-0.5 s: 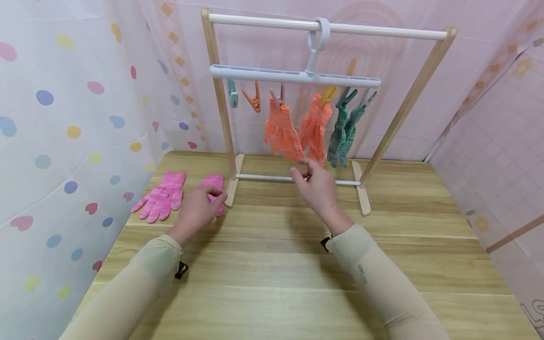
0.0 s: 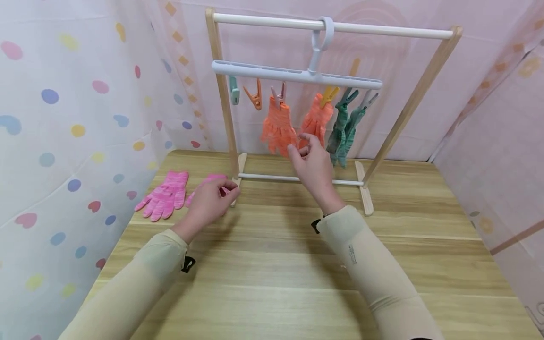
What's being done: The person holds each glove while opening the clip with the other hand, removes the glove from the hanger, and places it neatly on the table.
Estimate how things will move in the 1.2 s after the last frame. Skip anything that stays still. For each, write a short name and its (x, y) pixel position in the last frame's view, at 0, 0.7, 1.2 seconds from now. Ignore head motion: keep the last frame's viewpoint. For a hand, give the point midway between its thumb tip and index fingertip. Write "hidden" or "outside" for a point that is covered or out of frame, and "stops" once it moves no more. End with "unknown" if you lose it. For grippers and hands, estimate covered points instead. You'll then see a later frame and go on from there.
left hand: (227, 189) (255, 131) unknown

